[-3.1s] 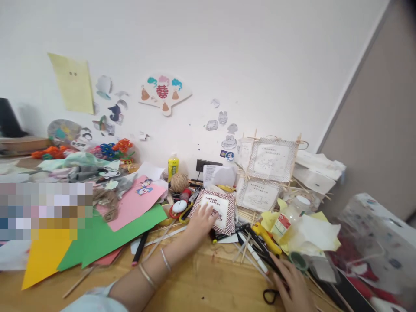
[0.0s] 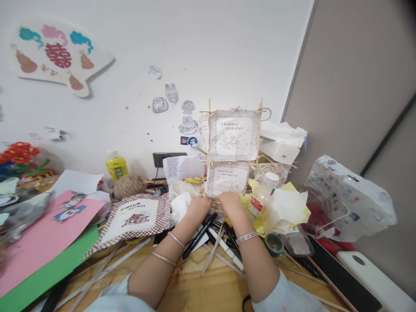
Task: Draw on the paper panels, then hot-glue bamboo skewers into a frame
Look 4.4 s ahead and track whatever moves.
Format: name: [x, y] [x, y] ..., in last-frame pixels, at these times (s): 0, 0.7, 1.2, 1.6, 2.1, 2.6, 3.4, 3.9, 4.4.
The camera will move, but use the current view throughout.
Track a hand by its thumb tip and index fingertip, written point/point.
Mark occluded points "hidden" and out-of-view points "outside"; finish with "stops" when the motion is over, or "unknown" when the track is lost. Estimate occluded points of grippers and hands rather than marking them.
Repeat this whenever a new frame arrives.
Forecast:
bunch of bamboo skewers: hidden hidden hidden [196, 187] [188, 172] [181, 176] [188, 186] [189, 186] [196, 181]
left hand: [206, 204]/[207, 206] [206, 202]/[207, 203] [207, 203]/[207, 204] [207, 194]/[209, 198] [194, 169]/[202, 176] [188, 166]/[191, 168] [198, 177]/[202, 181] [199, 177]/[203, 182] [207, 182]/[208, 186]
right hand: [222, 199]/[221, 199] [233, 202]/[231, 201] unknown

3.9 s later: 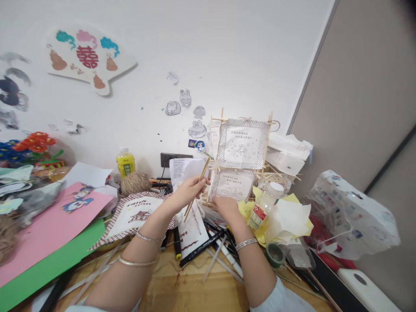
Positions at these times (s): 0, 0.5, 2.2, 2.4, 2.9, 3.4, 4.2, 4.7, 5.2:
left hand: [208, 180]/[210, 185] [215, 186]/[215, 190] [208, 177]/[199, 189] [207, 176]/[199, 188] [206, 177]/[201, 189] [220, 187]/[218, 193] [210, 181]/[212, 189] [208, 179]/[210, 188] [207, 179]/[209, 187]
right hand: [214, 203]/[213, 202] [235, 198]/[228, 196] [222, 204]/[220, 204] [221, 203]/[218, 204] [216, 202]/[213, 201] [230, 187]/[229, 182] [226, 207]/[224, 209] [227, 210]/[227, 210] [234, 205]/[233, 208]

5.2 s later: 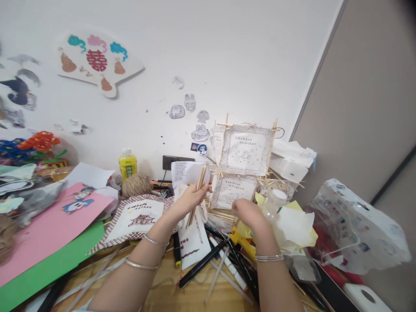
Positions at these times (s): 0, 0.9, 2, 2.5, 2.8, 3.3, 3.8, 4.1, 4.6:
bunch of bamboo skewers: [198, 193] [192, 183] [194, 189] [194, 190] [195, 191] [196, 191] [196, 192] [197, 194] [209, 190]
left hand: [209, 184]/[211, 192] [202, 170]/[203, 179] [208, 177]/[206, 185] [207, 178]/[207, 186] [209, 178]/[208, 187] [211, 180]/[209, 189] [210, 180]/[209, 189] [213, 183]/[211, 191] [225, 191]/[220, 202]
right hand: [236, 212]/[234, 214] [228, 207]/[226, 209] [230, 211]/[228, 211] [232, 217]/[230, 216] [231, 216]/[229, 216] [231, 214]/[228, 216] [229, 212]/[228, 214] [240, 205]/[237, 209] [235, 179]/[228, 172]

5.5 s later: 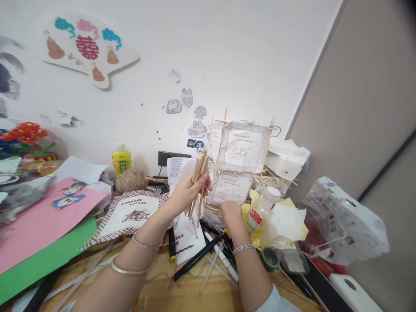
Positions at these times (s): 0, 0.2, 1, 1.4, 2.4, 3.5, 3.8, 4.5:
left hand: [211, 175]/[209, 187] [210, 175]/[209, 187] [212, 178]/[211, 191] [213, 179]/[212, 192] stops

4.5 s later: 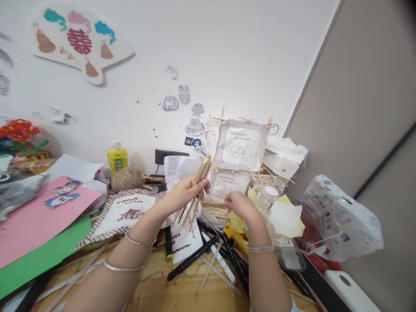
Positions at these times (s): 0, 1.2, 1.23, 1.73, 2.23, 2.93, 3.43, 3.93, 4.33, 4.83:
bunch of bamboo skewers: [196, 189] [195, 189] [195, 189] [196, 189] [196, 191] [197, 187] [202, 185] [187, 185] [187, 190] [188, 189]
left hand: [209, 180]/[209, 192] [211, 182]/[209, 193] [210, 182]/[209, 193] [210, 182]/[208, 193] [211, 184]/[209, 195] [214, 189]/[210, 194] [213, 187]/[209, 193] [202, 174]/[192, 184] [201, 175]/[190, 187] [202, 180]/[194, 193]
right hand: [226, 204]/[226, 210] [224, 215]/[223, 214] [224, 214]/[223, 213] [223, 222]/[222, 219] [217, 211]/[217, 209] [237, 190]/[240, 204] [240, 174]/[237, 172] [223, 214]/[222, 212] stops

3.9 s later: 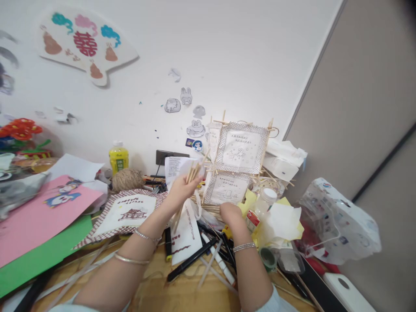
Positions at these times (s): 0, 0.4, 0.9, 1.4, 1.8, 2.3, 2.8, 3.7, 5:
bunch of bamboo skewers: [188, 185] [188, 191] [189, 190] [189, 191] [201, 190] [196, 189] [197, 189] [197, 192] [199, 185]
left hand: [203, 175]/[193, 185] [202, 176]/[191, 188] [203, 181]/[195, 194] [203, 179]/[197, 194] [218, 194]/[218, 194] [208, 178]/[207, 188] [211, 181]/[208, 191] [211, 182]/[209, 192] [211, 185]/[209, 192]
right hand: [222, 215]/[222, 214] [224, 214]/[223, 213] [222, 214]/[222, 214] [219, 207]/[217, 207] [230, 184]/[229, 188] [226, 216]/[224, 218] [222, 214]/[222, 213] [219, 215]/[222, 219] [227, 180]/[221, 184]

